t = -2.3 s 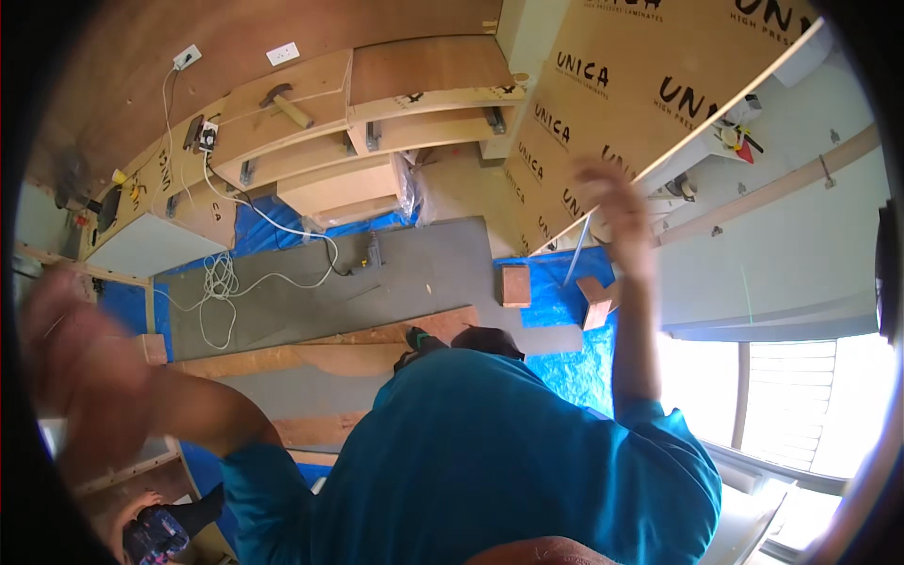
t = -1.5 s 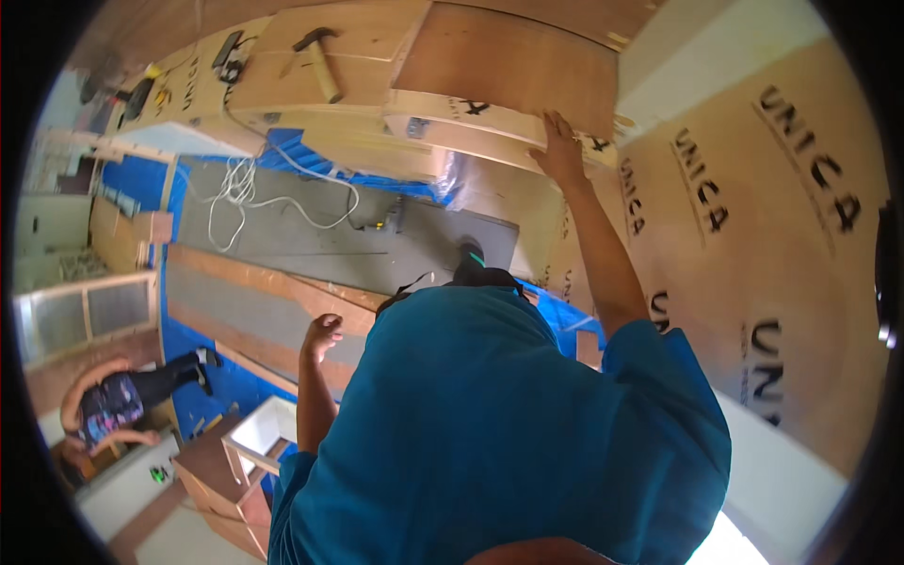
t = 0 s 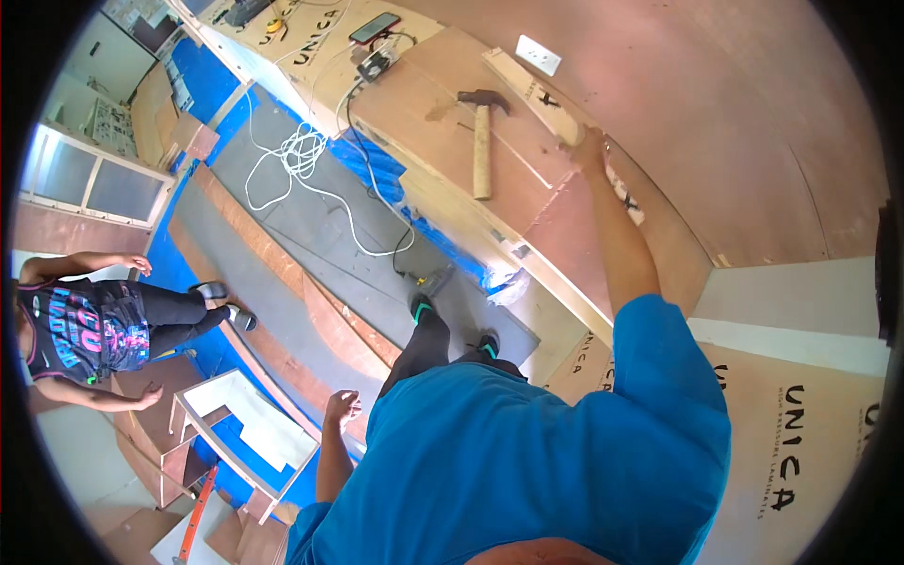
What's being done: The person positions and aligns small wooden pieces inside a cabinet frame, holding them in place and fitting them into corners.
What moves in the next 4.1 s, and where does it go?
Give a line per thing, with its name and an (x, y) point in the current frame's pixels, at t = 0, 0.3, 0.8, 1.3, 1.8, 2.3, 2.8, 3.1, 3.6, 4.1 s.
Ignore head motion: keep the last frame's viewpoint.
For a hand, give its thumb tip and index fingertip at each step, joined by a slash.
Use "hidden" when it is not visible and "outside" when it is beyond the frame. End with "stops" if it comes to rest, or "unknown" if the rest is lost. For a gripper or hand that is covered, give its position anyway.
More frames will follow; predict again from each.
long plywood strip with black lettering: (565, 127) (549, 101) (574, 142) stops
left hand: (357, 393)/(358, 394) (334, 395)/(335, 398) (368, 315)/(368, 313) (491, 296)/(486, 294) (520, 309)/(515, 304) (511, 358)/(508, 351) (523, 422)/(521, 415) (528, 377)/(523, 370) (542, 410)/(537, 402) (459, 459)/(446, 456)
right hand: (559, 148)/(581, 125) (549, 106)/(567, 89) (517, 318)/(513, 310) (503, 434)/(501, 432) (429, 436)/(426, 433) (425, 456)/(425, 453) (417, 480)/(415, 477) (470, 498)/(470, 494) (531, 498)/(531, 493) (542, 526)/(539, 522)

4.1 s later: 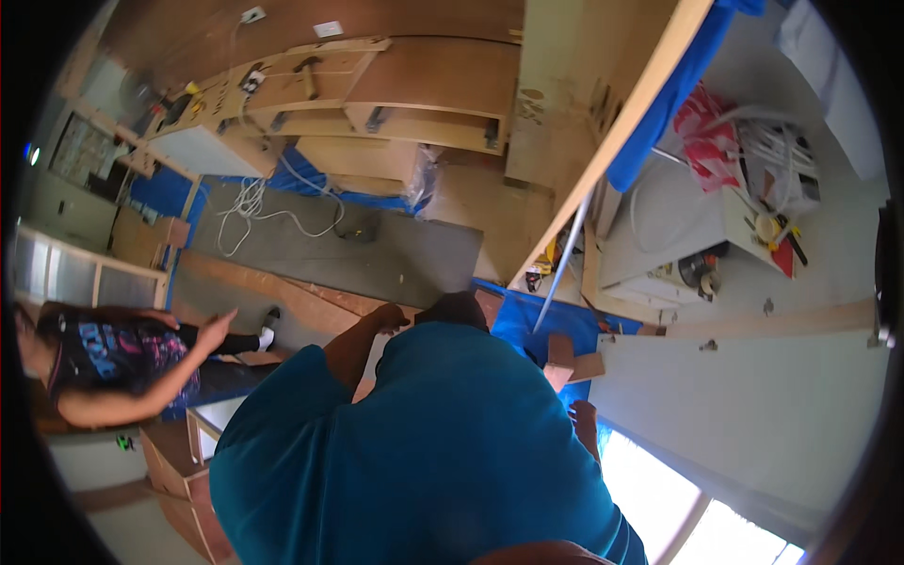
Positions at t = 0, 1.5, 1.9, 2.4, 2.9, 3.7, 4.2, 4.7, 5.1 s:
L-shaped plywood corner piece: (559, 362) (559, 362) (559, 362) (559, 363) (519, 363) (511, 362) (522, 375) (442, 383) (398, 384)
small rectangular plywood plate with holes: (588, 367) (588, 367) (588, 367) (588, 367) (588, 367) (572, 375) (616, 390) (604, 370) (533, 348)
left hand: (409, 323)/(398, 328) (457, 372)/(451, 361) (475, 426)/(471, 399) (471, 415)/(473, 386) (504, 368)/(498, 364) (510, 356)/(507, 357) (504, 363)/(511, 366) (412, 389)/(430, 375) (367, 395)/(380, 381)
right hand: (575, 401)/(571, 400) (557, 421)/(558, 418) (562, 428)/(564, 428) (562, 366)/(569, 364) (529, 382)/(532, 380) (571, 369)/(577, 384) (638, 402)/(614, 379) (620, 387)/(626, 349) (557, 350)/(552, 328)

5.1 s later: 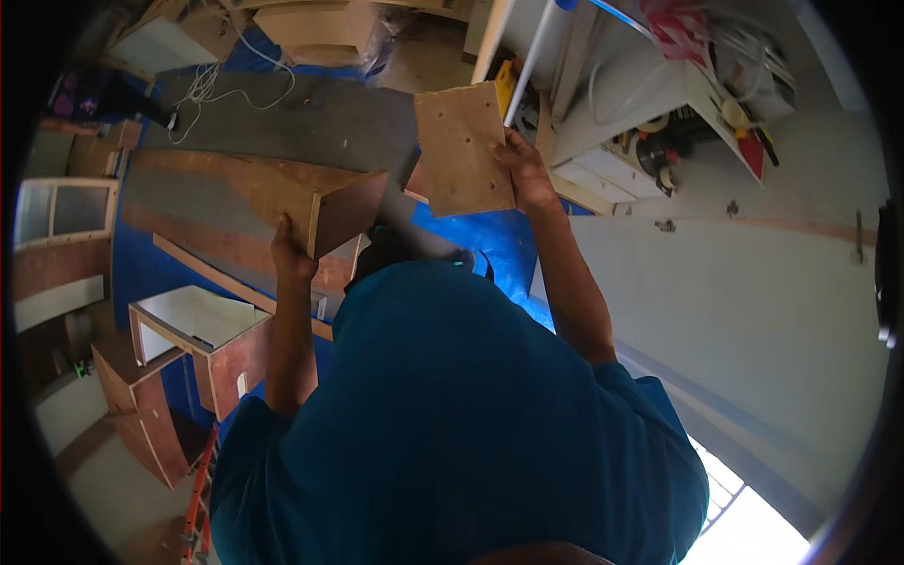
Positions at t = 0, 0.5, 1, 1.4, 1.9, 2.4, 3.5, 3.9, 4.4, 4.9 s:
L-shaped plywood corner piece: (318, 205) (285, 158) (285, 120) (298, 53) outside outside outside outside outside outside
small rectangular plywood plate with holes: (463, 148) (372, 104) (326, 78) (347, 24) outside outside outside outside (442, 23) (336, 214)
left hand: (283, 215)/(299, 203) (264, 171)/(275, 159) (266, 145)/(278, 122) (279, 74)/(287, 64) outside/(332, 3) outside outside outside outside outside
right hand: (490, 147)/(486, 131) (388, 102)/(387, 84) (323, 78)/(305, 71) (333, 9)/outside outside outside outside outside outside/(462, 1) (348, 221)/(341, 230)

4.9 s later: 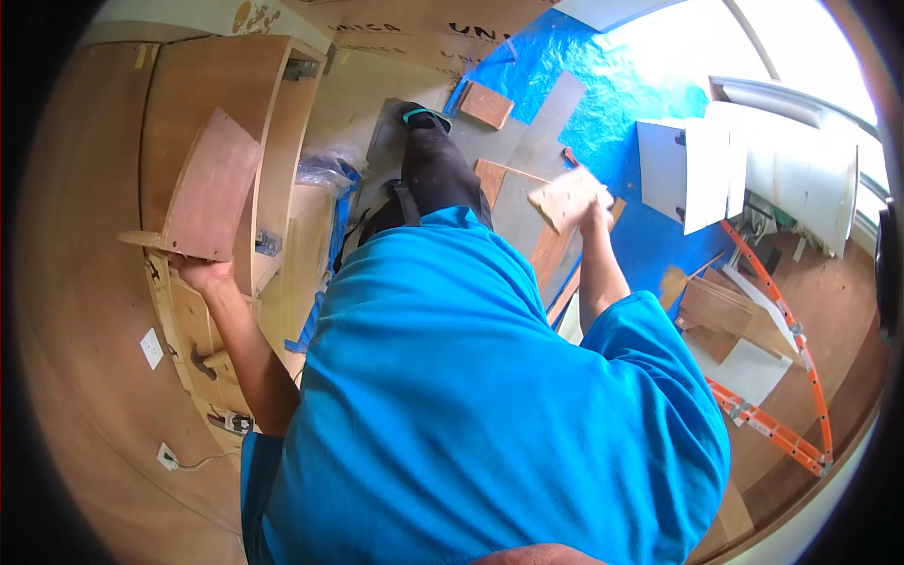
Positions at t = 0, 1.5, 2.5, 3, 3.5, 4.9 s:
L-shaped plywood corner piece: (205, 198) (326, 271) (397, 232) (386, 228) (401, 210) (244, 301)
small rectangular plywood plate with holes: (569, 199) (236, 160) hidden hidden (217, 166) (217, 166)
thick squarish plywood block: hidden hidden (478, 104) (478, 106) (427, 100) (281, 29)
left hand: (170, 242)/(181, 213) (306, 296)/(318, 275) (363, 239)/(376, 232) (356, 230)/(371, 223) (370, 235)/(380, 220) (242, 316)/(249, 321)
right hand: (593, 186)/(590, 195) (256, 109)/(254, 103) (476, 117)/(483, 85) (474, 118)/(479, 82) (437, 99)/(423, 67) outside/(271, 4)

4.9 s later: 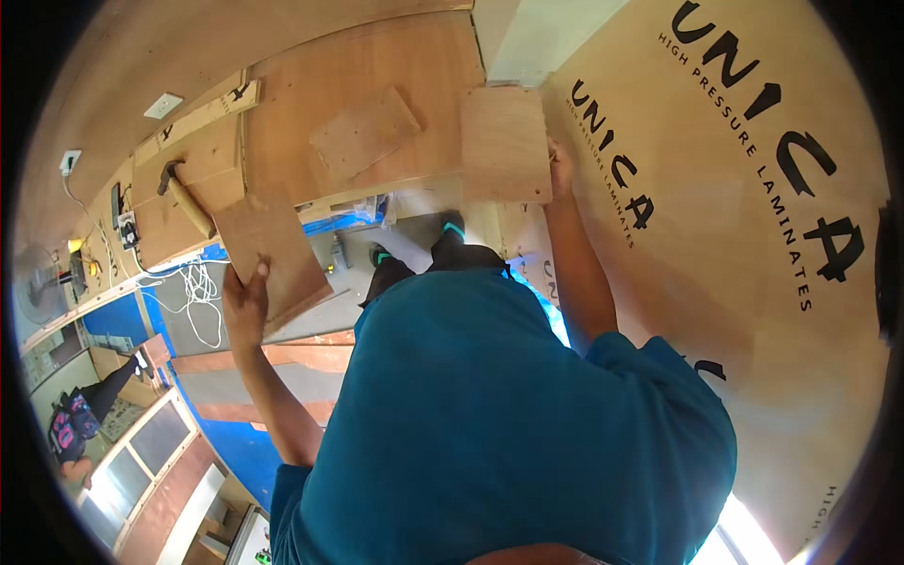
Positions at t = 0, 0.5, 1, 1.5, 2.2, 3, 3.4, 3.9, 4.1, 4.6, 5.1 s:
L-shaped plywood corner piece: (275, 257) (285, 113) (297, 67) (293, 60) (292, 68) stops
thick squarish plywood block: (504, 144) (484, 141) (534, 182) (525, 158) (466, 146) (503, 177) (531, 150) (535, 141) (534, 138) (528, 123) (533, 121)
left hand: (261, 260)/(254, 258) (310, 82)/(303, 79) (331, 60)/(328, 47) (340, 64)/(327, 40) (431, 137)/(447, 136) (473, 174)/(495, 175) (497, 180)/(505, 148) (504, 184)/(508, 144) (506, 183)/(507, 143) (511, 161)/(503, 126) (525, 167)/(512, 127)
right hand: (552, 137)/(527, 128) (512, 137)/(510, 123) (549, 191)/(519, 180) (541, 171)/(508, 159) (528, 154)/(521, 176) (517, 213)/(512, 189) (547, 180)/(543, 163) (554, 170)/(546, 155) (552, 166)/(544, 154) (553, 149)/(540, 136) (555, 149)/(542, 136)

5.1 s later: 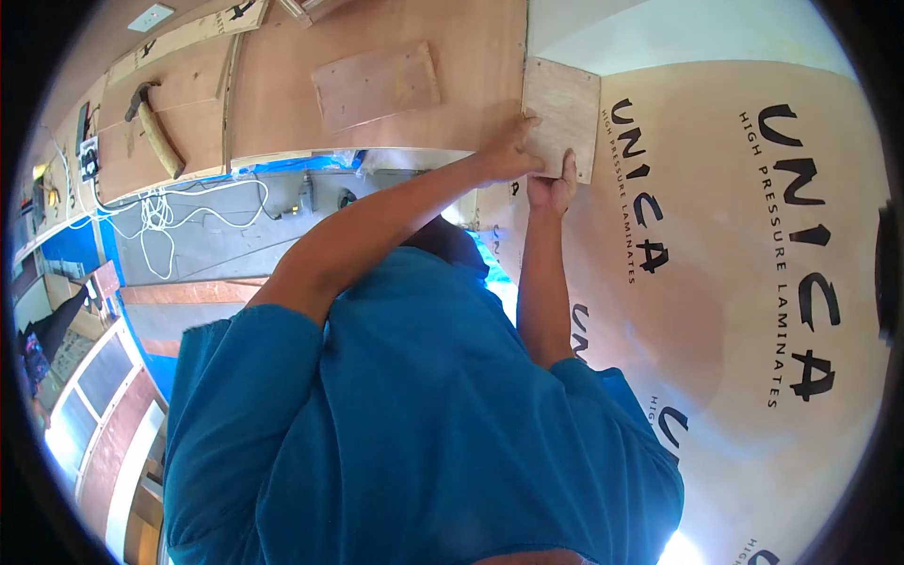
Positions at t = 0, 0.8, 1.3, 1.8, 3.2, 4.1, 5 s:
left hand: (542, 166)/(537, 119) (524, 164)/(522, 121) (528, 177)/(523, 132) (575, 123)/(586, 96) (467, 202)/(467, 202) (599, 111)/(590, 106) (496, 186)/(493, 189)
right hand: (574, 155)/(563, 136) (565, 159)/(549, 139) (552, 147)/(532, 130) (547, 152)/(540, 141) (558, 146)/(546, 143) stops

